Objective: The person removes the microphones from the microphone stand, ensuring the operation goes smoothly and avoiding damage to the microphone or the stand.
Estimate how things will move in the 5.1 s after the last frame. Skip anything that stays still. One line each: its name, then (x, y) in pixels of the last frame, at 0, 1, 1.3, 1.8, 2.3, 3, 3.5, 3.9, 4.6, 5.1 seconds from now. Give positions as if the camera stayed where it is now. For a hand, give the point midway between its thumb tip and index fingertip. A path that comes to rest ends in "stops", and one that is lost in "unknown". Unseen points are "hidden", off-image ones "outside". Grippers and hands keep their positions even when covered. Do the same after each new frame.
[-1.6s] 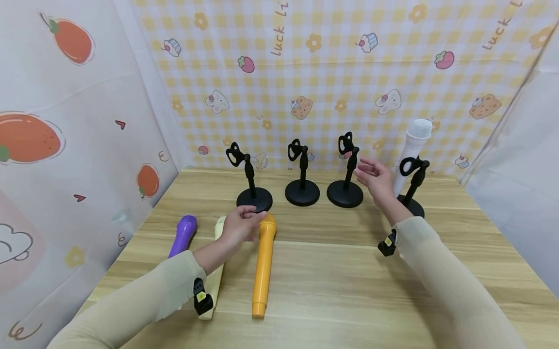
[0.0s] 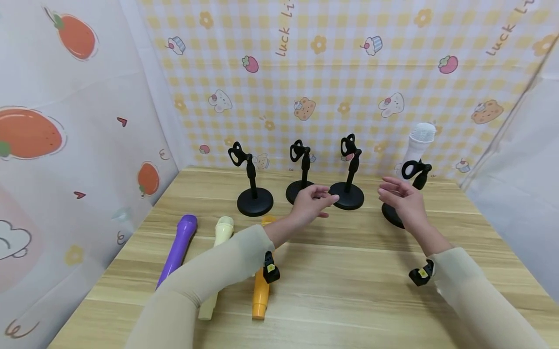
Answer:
left hand: (332, 193) (364, 181) (371, 177) (387, 168) (405, 159) (409, 153) (410, 155) (409, 156) (408, 155) (403, 155)
right hand: (380, 184) (412, 184) (421, 182) (429, 181) (424, 178) (420, 176) (418, 177) (418, 177) (417, 176) (413, 174)

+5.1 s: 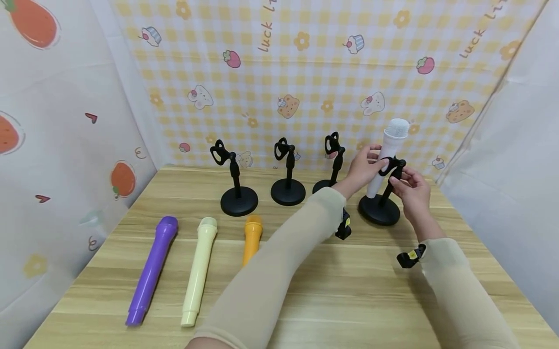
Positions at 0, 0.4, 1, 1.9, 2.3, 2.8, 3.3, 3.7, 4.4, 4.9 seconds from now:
white microphone: (386, 155) (385, 154) (383, 158) (369, 166) (363, 171) (357, 177) (355, 181) (353, 185) (352, 189) (351, 190)
black microphone stand: (389, 189) (386, 189) (385, 195) (375, 203) (369, 207) (364, 212) (362, 217) (360, 221) stops
left hand: (384, 153) (384, 151) (381, 155) (368, 163) (362, 169) (356, 174) (354, 179) (352, 183) (349, 188) (349, 190)
right hand: (394, 172) (392, 171) (389, 177) (380, 186) (374, 190) (368, 196) (367, 202) (364, 205) (363, 209) (362, 210)

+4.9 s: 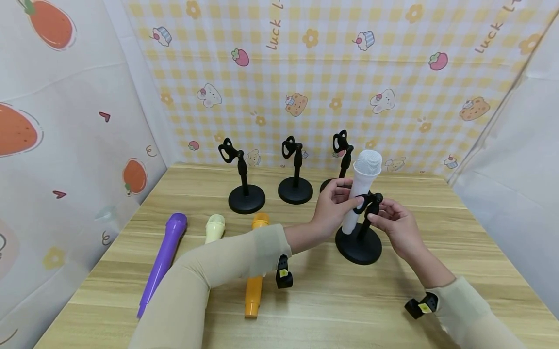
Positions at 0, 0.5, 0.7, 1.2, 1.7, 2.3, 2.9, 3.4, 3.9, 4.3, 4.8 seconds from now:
left hand: (357, 189) (357, 189) (358, 189) (364, 180) (366, 179) (365, 179) (365, 177) (364, 176) (361, 174) stops

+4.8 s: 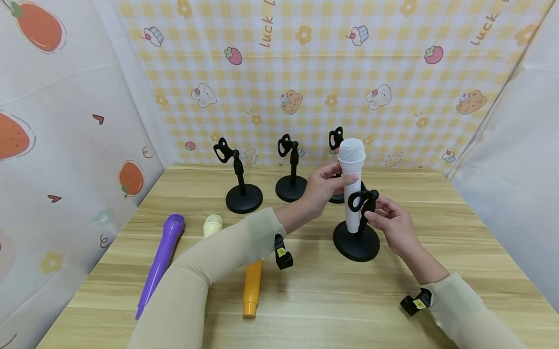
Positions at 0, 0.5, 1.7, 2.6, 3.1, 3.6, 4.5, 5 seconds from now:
white microphone: (352, 184) (352, 183) (336, 183) (335, 191) (330, 196) (326, 202) (319, 216) (315, 227)
left hand: (354, 170) (353, 169) (334, 164) (332, 167) (328, 169) (323, 174) (317, 187) (315, 198)

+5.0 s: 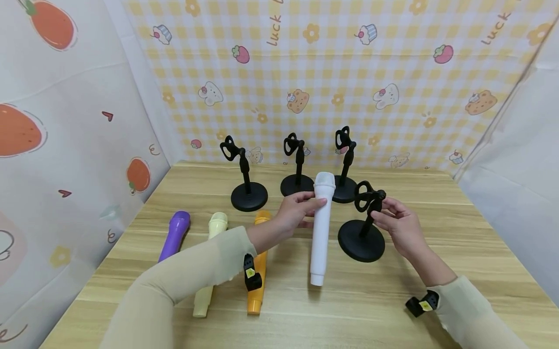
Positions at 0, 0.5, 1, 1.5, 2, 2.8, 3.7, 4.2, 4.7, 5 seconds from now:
white microphone: (321, 227) (318, 237) (318, 245) (317, 250) (315, 254) (314, 260) stops
black microphone stand: (369, 221) (370, 217) (378, 208) (385, 198) (391, 187) (398, 178) stops
left hand: (321, 197) (318, 206) (318, 214) (316, 219) (314, 223) (314, 231) (312, 235) stops
right hand: (374, 208) (377, 204) (386, 192) (393, 181) (397, 169) (405, 158) stops

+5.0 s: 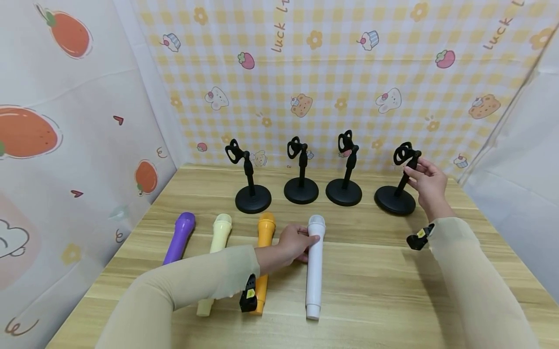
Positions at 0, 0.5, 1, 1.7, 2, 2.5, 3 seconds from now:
left hand: (312, 237) (312, 237) (312, 236) (311, 236) (310, 234) (306, 222) (291, 196)
right hand: (409, 162) (407, 164) (407, 164) (406, 165) (407, 165) (418, 166) (423, 164)

